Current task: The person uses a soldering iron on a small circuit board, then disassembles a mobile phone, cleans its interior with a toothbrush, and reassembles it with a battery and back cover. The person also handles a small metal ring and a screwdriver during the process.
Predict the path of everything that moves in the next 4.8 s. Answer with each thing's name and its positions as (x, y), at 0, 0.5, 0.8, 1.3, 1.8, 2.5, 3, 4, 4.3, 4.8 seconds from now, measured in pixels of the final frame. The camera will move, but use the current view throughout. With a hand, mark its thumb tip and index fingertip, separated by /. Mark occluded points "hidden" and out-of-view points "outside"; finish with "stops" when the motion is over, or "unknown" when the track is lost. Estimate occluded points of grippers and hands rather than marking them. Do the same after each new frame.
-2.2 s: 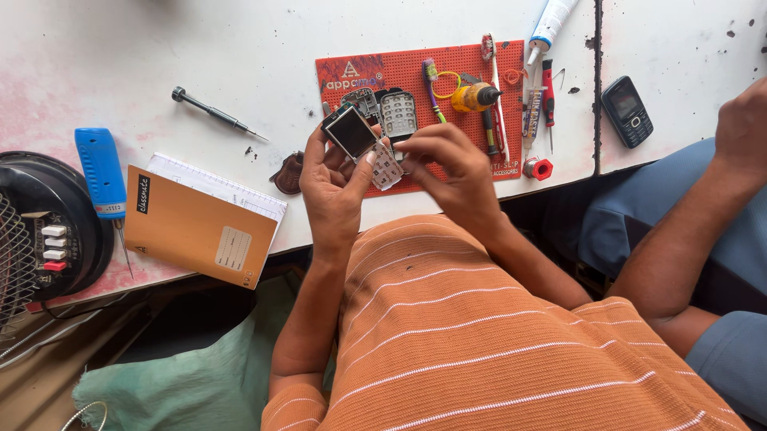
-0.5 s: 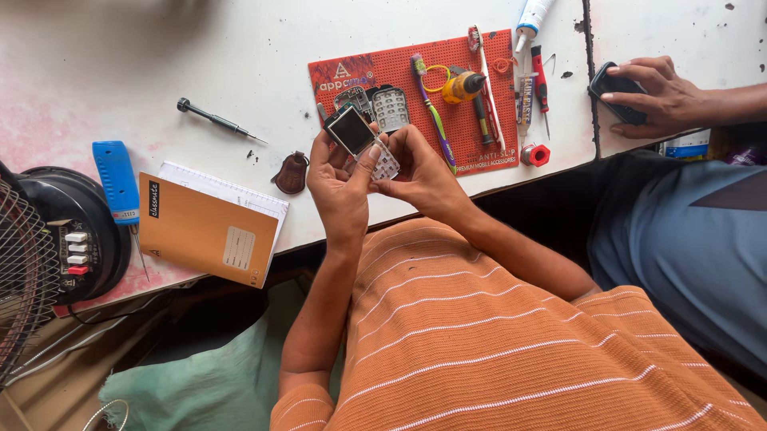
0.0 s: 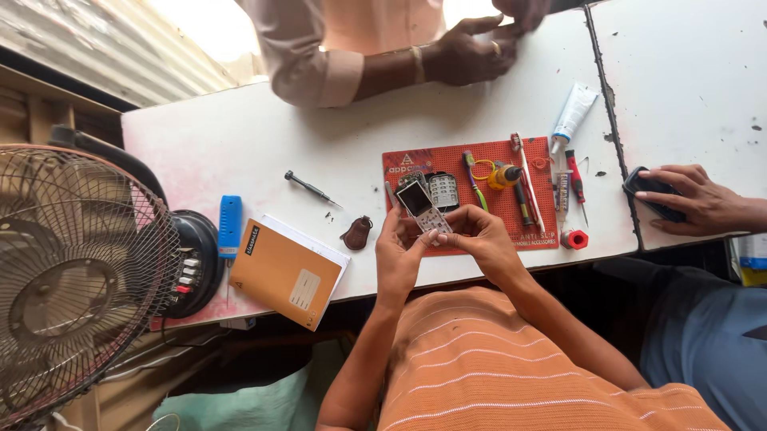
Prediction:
phone circuit board with screen and white keypad: (424, 212) (422, 211) (420, 216) (419, 215) (426, 217) (435, 222) (415, 230) (376, 226) (404, 222) (420, 216)
grey phone inner frame: (412, 182) (412, 182) (412, 182) (412, 182) (412, 182) (412, 182) (412, 182) (437, 203) (481, 212) (496, 218)
left hand: (434, 231)/(412, 196) (428, 227)/(417, 200) (426, 227)/(419, 203) (431, 224)/(428, 214) (430, 230)/(431, 218) (435, 234)/(436, 225) (428, 257)/(412, 222) (394, 252)/(374, 221) (414, 252)/(397, 217) (421, 247)/(408, 208)
right hand: (441, 237)/(441, 223) (437, 233)/(440, 224) (443, 229)/(441, 224) (441, 227)/(436, 225) (448, 225)/(445, 225) (449, 224)/(446, 219) (435, 258)/(428, 227) (446, 225)/(454, 200) (488, 233)/(491, 214) (496, 233)/(501, 217)

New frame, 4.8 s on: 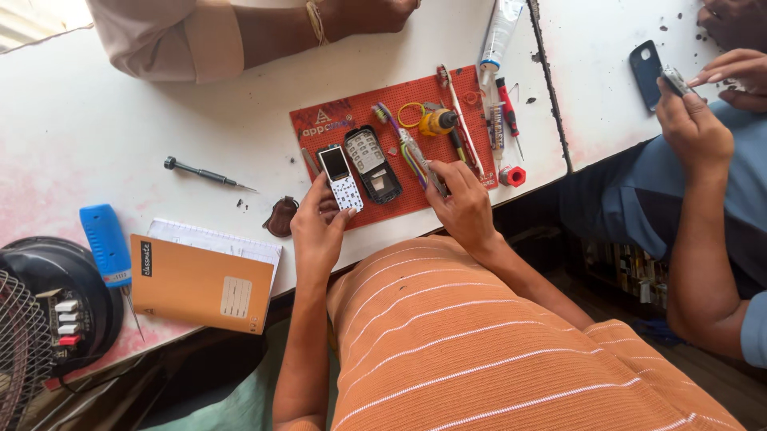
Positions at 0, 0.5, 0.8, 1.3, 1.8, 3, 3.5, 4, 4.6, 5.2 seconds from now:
grey phone inner frame: (424, 171) (372, 191) (343, 198) (329, 205) (336, 210) (341, 216) (333, 202) (290, 163) (303, 162) (269, 171)
green and purple toothbrush: (401, 139) (401, 139) (411, 146) (415, 193) (399, 193) (401, 166) (375, 214) (383, 215) (406, 207) (386, 215)
left hand: (351, 211)/(325, 169) (345, 191)/(351, 169) (298, 184)/(342, 160) (278, 190)/(338, 166) (300, 189)/(351, 182) (302, 190)/(350, 193) (279, 190)/(340, 167) (250, 177)/(288, 141) (258, 180)/(289, 138) (220, 194)/(255, 154)
right hand: (428, 180)/(430, 161) (389, 208)/(380, 190) (419, 182)/(425, 156) (432, 206)/(423, 185) (431, 202)/(404, 191) (430, 187)/(406, 173) (412, 225)/(385, 212) (400, 223)/(379, 202) (413, 217)/(395, 197) (393, 232)/(376, 209)

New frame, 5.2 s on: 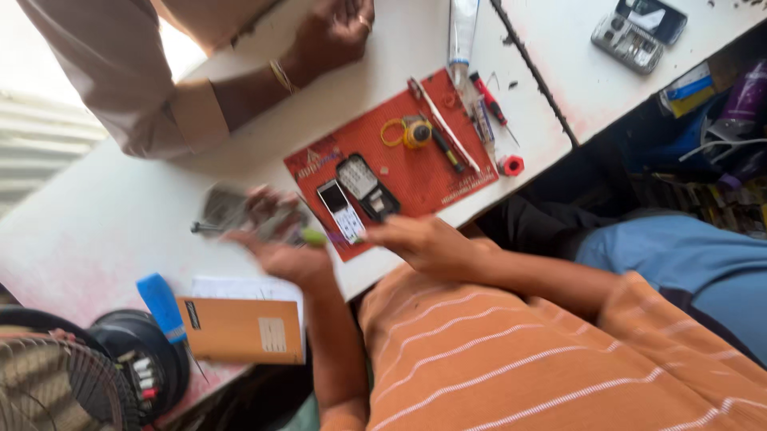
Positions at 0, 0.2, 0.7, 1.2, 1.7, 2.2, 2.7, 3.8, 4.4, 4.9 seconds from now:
phone circuit board with screen and white keypad: (342, 212) (342, 212) (342, 212) (342, 212) (335, 227) (327, 230) (310, 245) (317, 257) (324, 251) (366, 220)
grey phone inner frame: (254, 217) (246, 254) (377, 336) (318, 278) (304, 281) (280, 285) (318, 260) (351, 247) (356, 237) (371, 217)
green and purple toothbrush: (355, 238) (417, 192) (415, 175) (402, 172) stops
left hand: (220, 244)/(245, 202) (207, 288)/(236, 239) (325, 317)/(344, 289) (347, 276)/(300, 261) (330, 281)/(282, 274) (302, 288)/(252, 283) (341, 263)/(297, 249) (377, 260)/(318, 226) (368, 257)/(315, 220) (355, 236)/(321, 197)
right hand: (388, 247)/(366, 228) (435, 212)/(420, 191) (412, 216)/(396, 200) (350, 204)/(329, 208) (356, 201)/(338, 211) (362, 213)/(332, 213) (361, 223)/(324, 213) (378, 240)/(343, 238) (377, 240)/(345, 228) (389, 226)/(368, 204)

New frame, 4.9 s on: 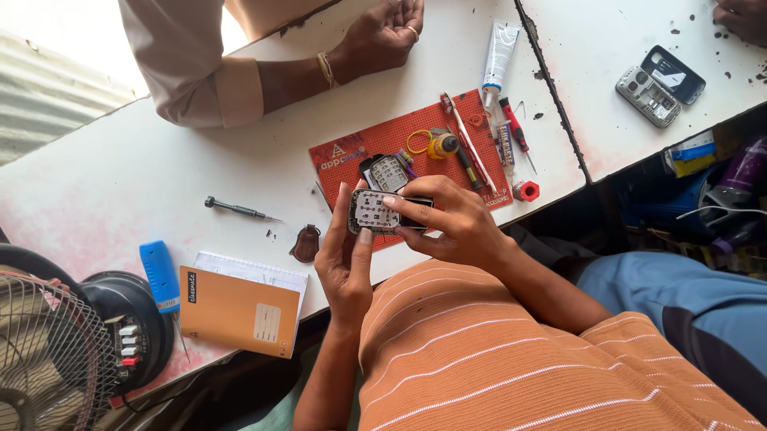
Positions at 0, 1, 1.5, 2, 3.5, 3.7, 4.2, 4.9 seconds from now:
phone circuit board with screen and white keypad: (392, 212) (400, 209) (387, 204) (372, 215) (386, 237) (394, 232) (402, 226) (406, 213)
grey phone inner frame: (387, 217) (394, 214) (382, 208) (366, 219) (383, 239) (391, 232) (400, 224) (404, 214)
left hand: (367, 233)/(341, 188) (361, 224)/(356, 181) (353, 210)/(355, 173) (334, 216)/(338, 190) (361, 222)/(360, 201) (377, 215)/(371, 199) (389, 212)/(382, 195) (402, 214)/(396, 210)
right hand: (402, 229)/(388, 203) (405, 227)/(398, 202) (402, 227)/(403, 200) (389, 242)/(387, 214) (388, 228)/(384, 215) (398, 222)/(395, 209) (407, 216)/(401, 204) (408, 213)/(412, 203)

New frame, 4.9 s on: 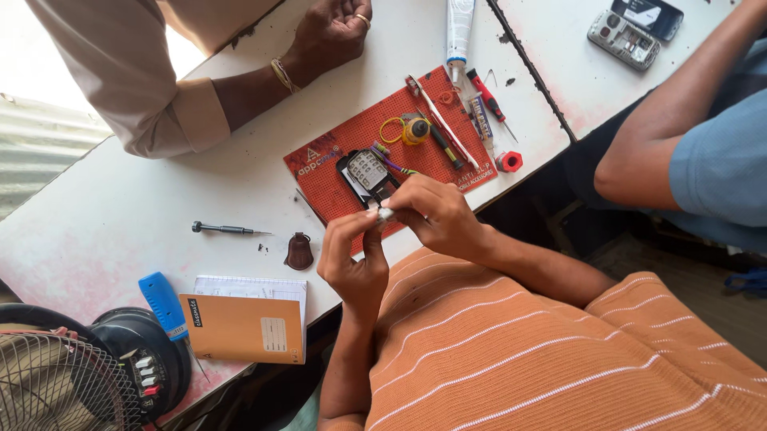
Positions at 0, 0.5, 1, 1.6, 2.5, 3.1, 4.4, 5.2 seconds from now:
phone circuit board with screen and white keypad: (383, 215) (386, 224) (381, 209) (369, 182) (379, 194) (377, 198) (398, 256) (397, 251)
grey phone inner frame: (382, 217) (385, 225) (381, 211) (368, 183) (376, 195) (376, 199) (398, 257) (397, 251)
left hand: (380, 218)/(371, 217) (384, 229)/(369, 218) (329, 209)/(339, 180) (388, 205)/(346, 166) (381, 203)/(359, 175) (364, 210)/(349, 183) (375, 236)/(374, 225) (369, 235)/(373, 218)
right hand: (389, 214)/(388, 204) (397, 220)/(397, 211) (408, 201)/(394, 164) (405, 195)/(400, 183) (398, 202)/(394, 189) (394, 209)/(388, 193) (393, 230)/(386, 224) (405, 228)/(390, 217)

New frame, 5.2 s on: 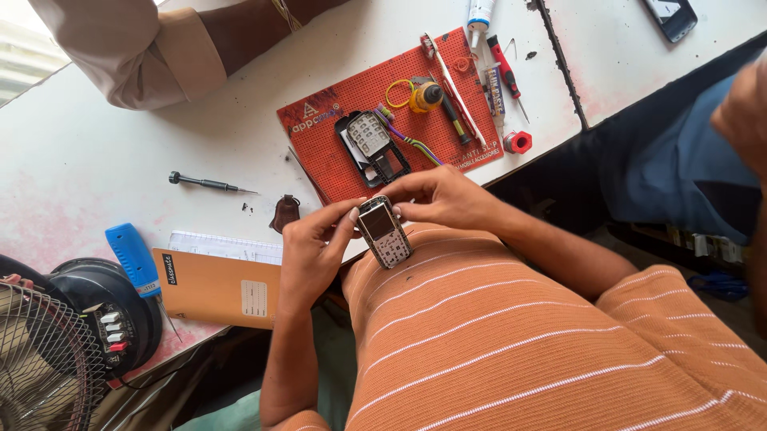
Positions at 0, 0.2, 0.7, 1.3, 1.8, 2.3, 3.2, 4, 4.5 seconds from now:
left hand: (356, 214)/(361, 196) (357, 222)/(358, 191) (358, 222)/(355, 192) (359, 221)/(358, 198) (365, 225)/(364, 200) (367, 223)/(367, 203) (371, 221)/(371, 203) (353, 225)/(349, 190) (354, 225)/(349, 191)

